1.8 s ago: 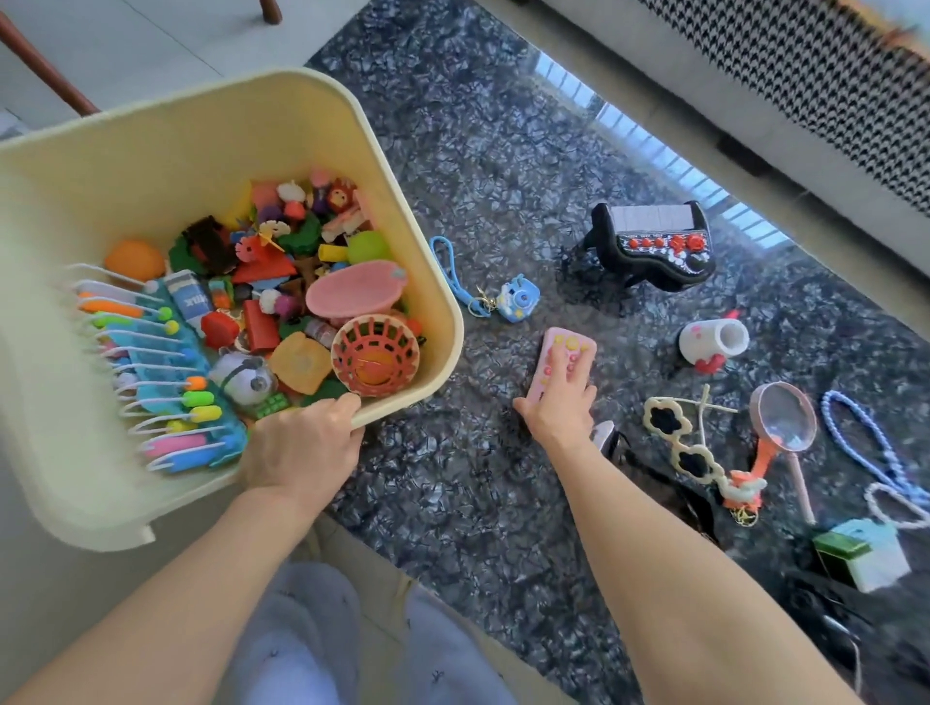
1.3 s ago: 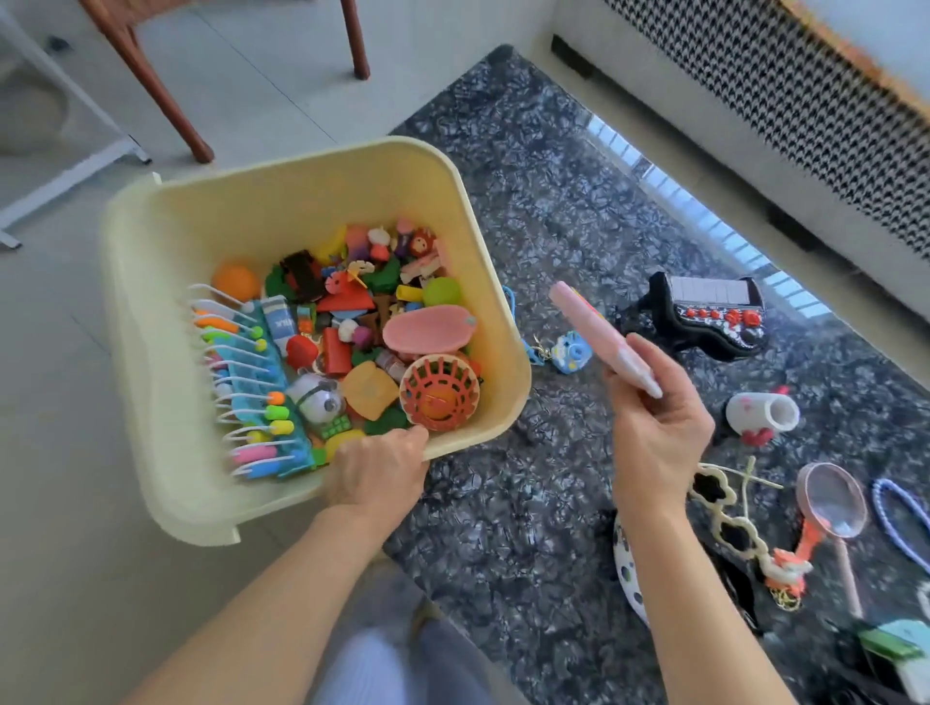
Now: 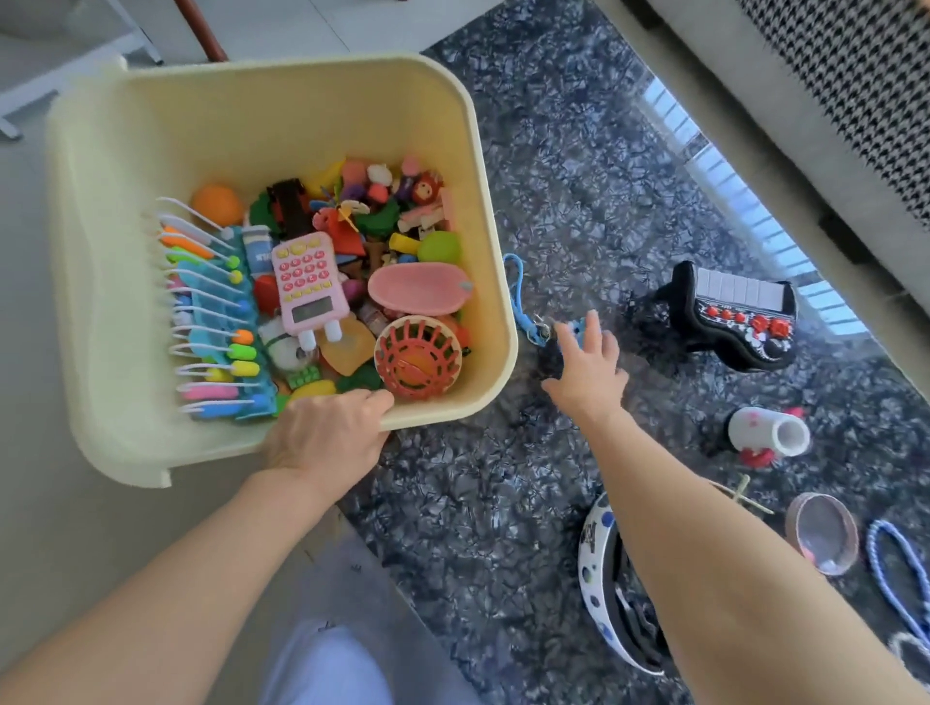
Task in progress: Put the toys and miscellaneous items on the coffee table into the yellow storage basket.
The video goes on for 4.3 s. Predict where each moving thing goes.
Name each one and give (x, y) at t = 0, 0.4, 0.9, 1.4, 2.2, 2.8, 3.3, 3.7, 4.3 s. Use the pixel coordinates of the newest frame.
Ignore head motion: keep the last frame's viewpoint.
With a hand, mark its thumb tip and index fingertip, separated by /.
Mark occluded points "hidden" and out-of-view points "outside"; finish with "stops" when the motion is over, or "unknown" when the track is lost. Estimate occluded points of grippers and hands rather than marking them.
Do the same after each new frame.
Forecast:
yellow storage basket: (279, 265) (290, 265) (289, 254) (300, 271) (380, 458) (393, 492) (389, 498) stops
blue toy keychain with strap: (564, 331) (597, 348) (359, 326) (476, 522) stops
black and white spotted visor: (613, 584) (613, 584) (613, 584) (613, 584) (648, 615) outside (348, 540) (362, 552) (376, 521)
flower-shaped sunglasses: (738, 497) (738, 497) (738, 497) (738, 497) (738, 497) (738, 497) (738, 497) (738, 497) (699, 520)
left hand: (364, 450)/(369, 434) (391, 405)/(389, 397) (166, 387)/(117, 311) (152, 438)/(80, 359) (359, 691)/(268, 661) (317, 698)/(224, 652) (291, 690)/(206, 633) (316, 698)/(276, 620) (514, 644)/(530, 557)
right hand: (552, 379)/(559, 328) (575, 350)/(609, 327) (264, 333)/(287, 273) (442, 383)/(455, 345) (590, 656)/(634, 575) outside/(710, 659) (380, 612)/(384, 545) (430, 592)/(416, 532) (731, 578)/(747, 540)

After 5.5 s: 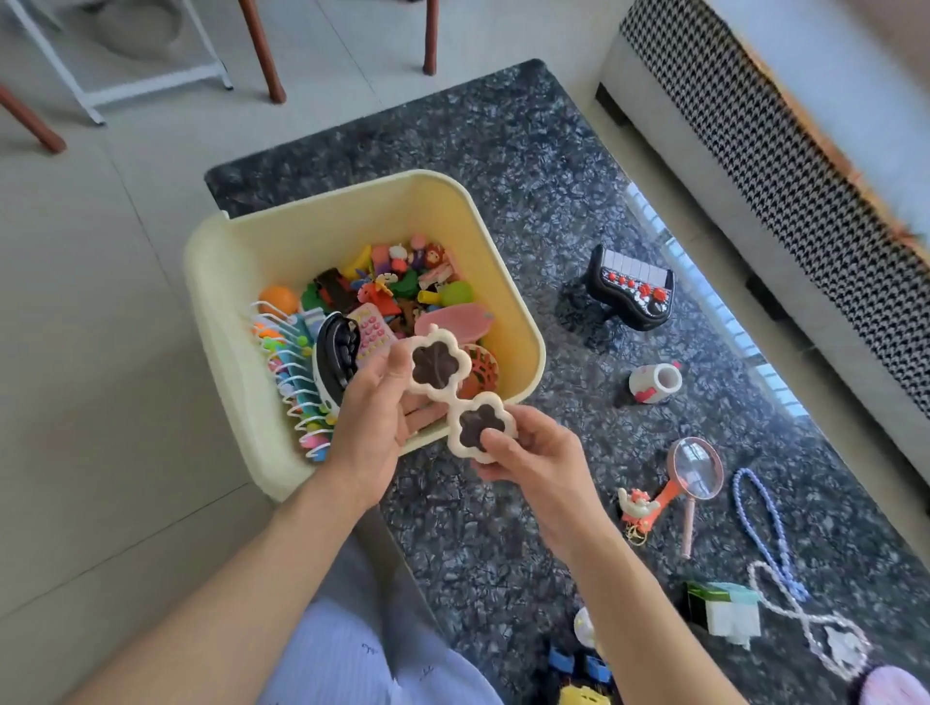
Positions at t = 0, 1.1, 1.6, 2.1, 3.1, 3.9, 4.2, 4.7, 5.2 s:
yellow storage basket: (363, 327) (391, 323) (384, 324) (359, 332) (357, 329) (361, 330) (374, 342) (374, 342) (376, 332)
flower-shaped sunglasses: (459, 395) (420, 301) (420, 301) (420, 301) (420, 301) (420, 301) (420, 301) hidden hidden
small white and pink vase: (654, 382) (648, 385) (597, 398) (475, 314) (336, 342) stops
black toy piano: (629, 286) (629, 286) (629, 286) (629, 286) (617, 293) (486, 281) (451, 279) (434, 299) (440, 292)
left hand: (411, 344)/(435, 340) (496, 410)/(500, 394) (495, 407)/(503, 389) (493, 405)/(511, 368) (491, 415)/(507, 390) (470, 385)/(476, 365) (311, 339)/(329, 325) (274, 359)/(291, 343) (272, 385)/(246, 322)
right hand: (485, 433)/(477, 414) (650, 390)/(675, 373) (607, 394)/(631, 386) (480, 317)/(504, 278) (614, 326)/(637, 286) (464, 326)/(501, 261) (408, 297)/(456, 269) (387, 298)/(415, 279) (423, 266)/(440, 244)

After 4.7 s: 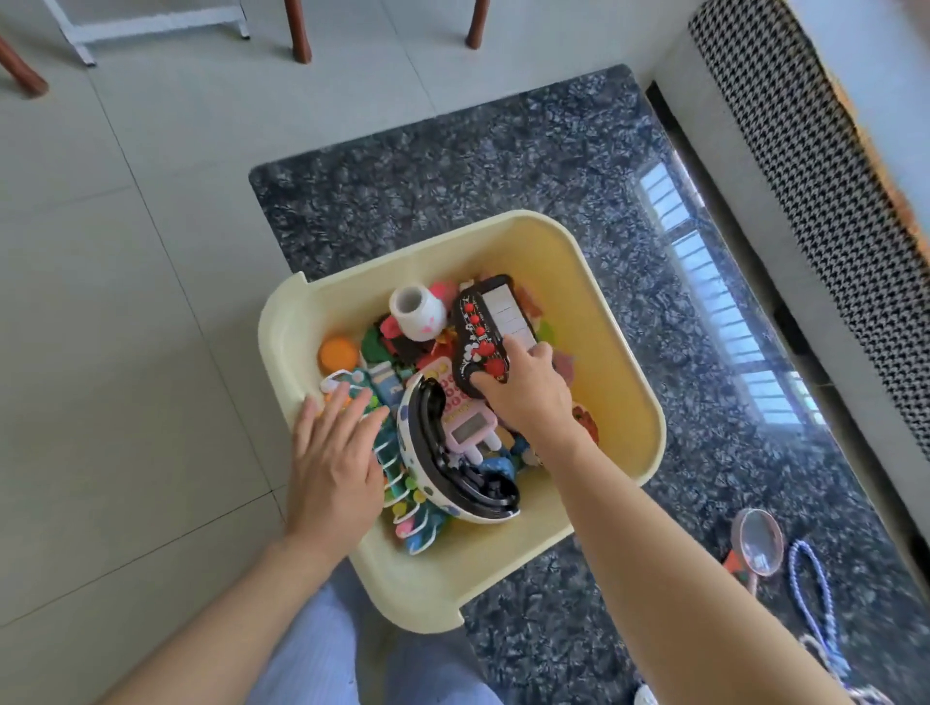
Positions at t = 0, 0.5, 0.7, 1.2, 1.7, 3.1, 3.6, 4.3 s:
yellow storage basket: (461, 414) (463, 401) (465, 401) (542, 485) (583, 541) (573, 527) (572, 529) (581, 515)
black toy piano: (491, 331) (497, 324) (615, 441) stops
yellow-haired figurine on white base: outside outside outside outside (648, 700) (617, 502) stops
yellow toy truck with blue wheels: outside outside outside outside outside outside (615, 582) (720, 650)
left hand: (364, 448)/(374, 416) (352, 467)/(327, 395) (365, 476)/(311, 406) (494, 617)/(424, 585) (523, 677)/(471, 634) (506, 661)/(484, 608) (508, 658)/(491, 603) (503, 624)/(492, 571)
right hand: (482, 366)/(508, 340) (536, 340)/(550, 310) (604, 454)/(613, 412) outside/(772, 667) outside/(676, 701) outside (611, 571)/(626, 524) (723, 668)/(721, 623)

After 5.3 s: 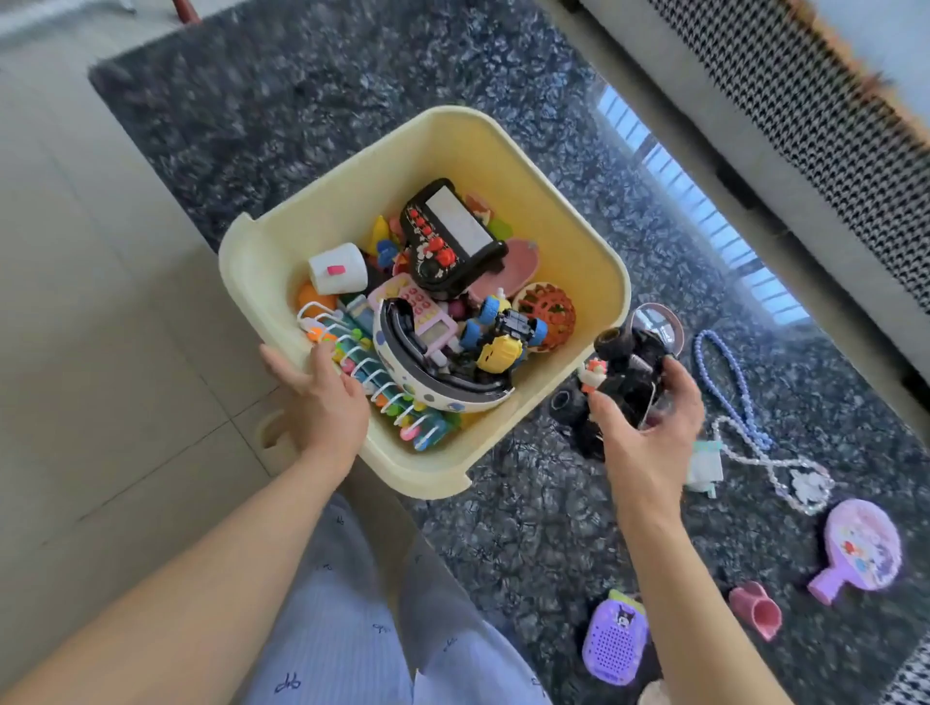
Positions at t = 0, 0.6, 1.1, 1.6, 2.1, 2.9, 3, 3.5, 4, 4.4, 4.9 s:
yellow storage basket: (426, 298) (414, 290) (420, 282) (422, 270) (489, 326) (473, 321) (470, 320) (459, 323) (473, 324) (494, 340) (487, 322)
black toy off-road car: (613, 385) (440, 322) (436, 327) (449, 347) stops
purple perforated toy with card: (615, 638) (615, 638) (615, 638) (615, 638) (620, 630) (623, 573) (661, 522) (564, 329) stops
round beige toy plate: (652, 695) (652, 695) (652, 695) (652, 695) (652, 695) (652, 695) (652, 695) (652, 695) (652, 695) (651, 696) (561, 584)
left hand: (339, 378)/(330, 341) (323, 351)/(320, 318) (320, 337)/(323, 299) (474, 428)/(478, 394) (466, 454)/(480, 440) (458, 467)/(478, 461) (456, 468)/(477, 462) (441, 475)/(477, 459) (435, 469)/(477, 446) (447, 464)/(466, 450) (442, 467)/(474, 452)
right hand: (595, 388)/(660, 354) (442, 338)/(438, 285) (413, 312)/(422, 264) (676, 478)/(697, 448) (579, 635)/(637, 632) (634, 558)/(647, 562) (672, 510)/(690, 514) (628, 315)/(651, 293) (684, 592)/(692, 571) (627, 695)/(676, 704) (602, 606)/(632, 576)

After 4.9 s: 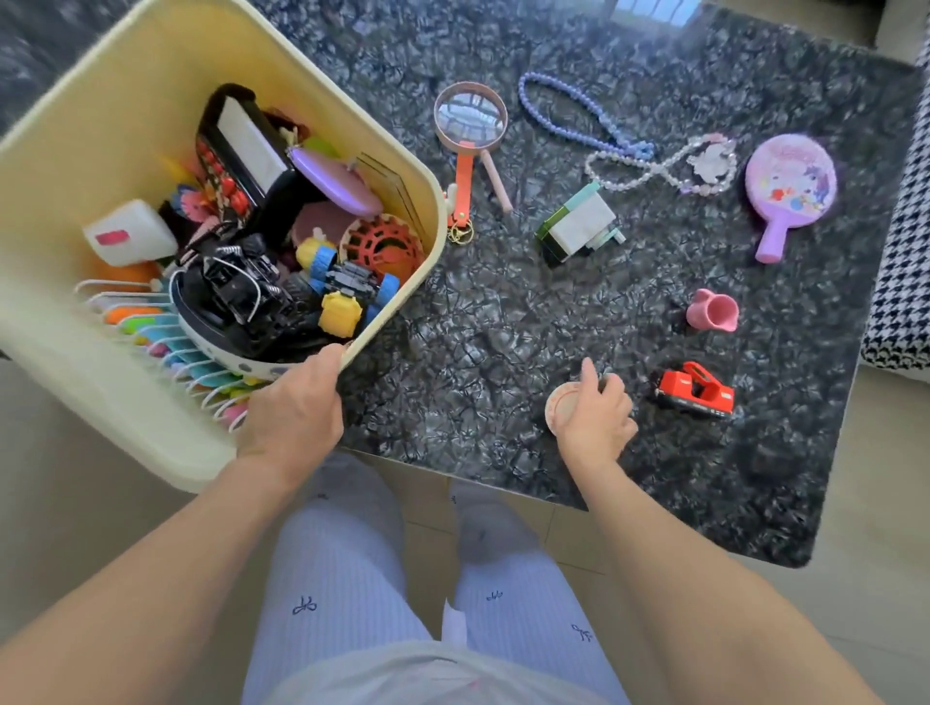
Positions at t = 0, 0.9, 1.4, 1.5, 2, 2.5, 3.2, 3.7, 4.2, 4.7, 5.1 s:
yellow storage basket: (196, 233) (209, 243) (210, 248) (207, 244) (239, 252) (298, 202) stops
round beige toy plate: (565, 407) (466, 471) (425, 497) (425, 497) (425, 497) (425, 497) (425, 497) (420, 495) (308, 501) (214, 272) (63, 205)
red toy vehicle: (695, 390) (695, 390) (667, 378) (637, 379) (313, 181) (154, 195) stops
left hand: (321, 398)/(333, 365) (320, 396)/(332, 360) (316, 397)/(328, 364) (316, 398)/(327, 364) (319, 407)/(328, 360) (248, 409)/(267, 376) (285, 597)/(279, 573) (320, 560)/(317, 538) (252, 570)/(249, 536) (143, 394)/(69, 355) (174, 400)/(181, 351)
right hand: (575, 406)/(589, 363) (516, 404)/(544, 345) (654, 411)/(668, 359) (636, 395)/(650, 356) (264, 218)/(273, 148) (158, 276)/(144, 230) (383, 540)/(391, 522) (419, 503)/(417, 474) (297, 517)/(297, 520) (144, 320)/(140, 336) (128, 268)/(120, 219)

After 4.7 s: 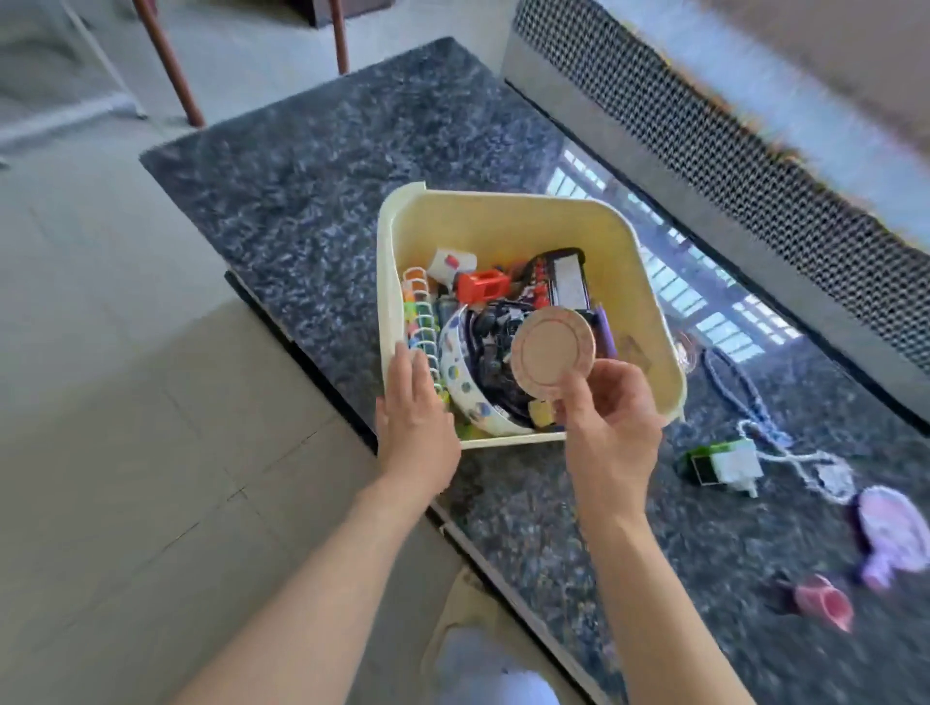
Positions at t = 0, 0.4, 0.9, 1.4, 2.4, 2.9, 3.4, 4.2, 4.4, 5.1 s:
yellow storage basket: (523, 317) (523, 317) (452, 339) (441, 336) (444, 344) (435, 338) (454, 345) (453, 349) (447, 344) (443, 325)
round beige toy plate: (552, 353) (439, 258) stops
white and green pencil sharpener: (727, 465) (727, 465) (727, 465) (719, 461) (510, 252) stops
pink magnifying glass: (684, 353) (684, 353) (684, 353) (684, 353) (684, 353) (672, 345) (663, 220) (580, 258) stops
left hand: (435, 397)/(409, 343) (434, 413)/(445, 382) (650, 447)/(653, 403) (592, 452)/(624, 441) (607, 456)/(633, 442) (600, 450)/(628, 437) (607, 461)/(638, 444) (623, 413)/(637, 409) (624, 419)/(643, 416) (604, 436)/(635, 423)
right hand: (568, 363)/(572, 372) (531, 324)/(534, 296) (751, 460)/(753, 438) (700, 472)/(727, 440) (709, 357)/(710, 353) (701, 390)/(693, 400) (728, 233)/(707, 245) (677, 288)/(666, 272) (686, 357)/(679, 337) (722, 500)/(716, 494)

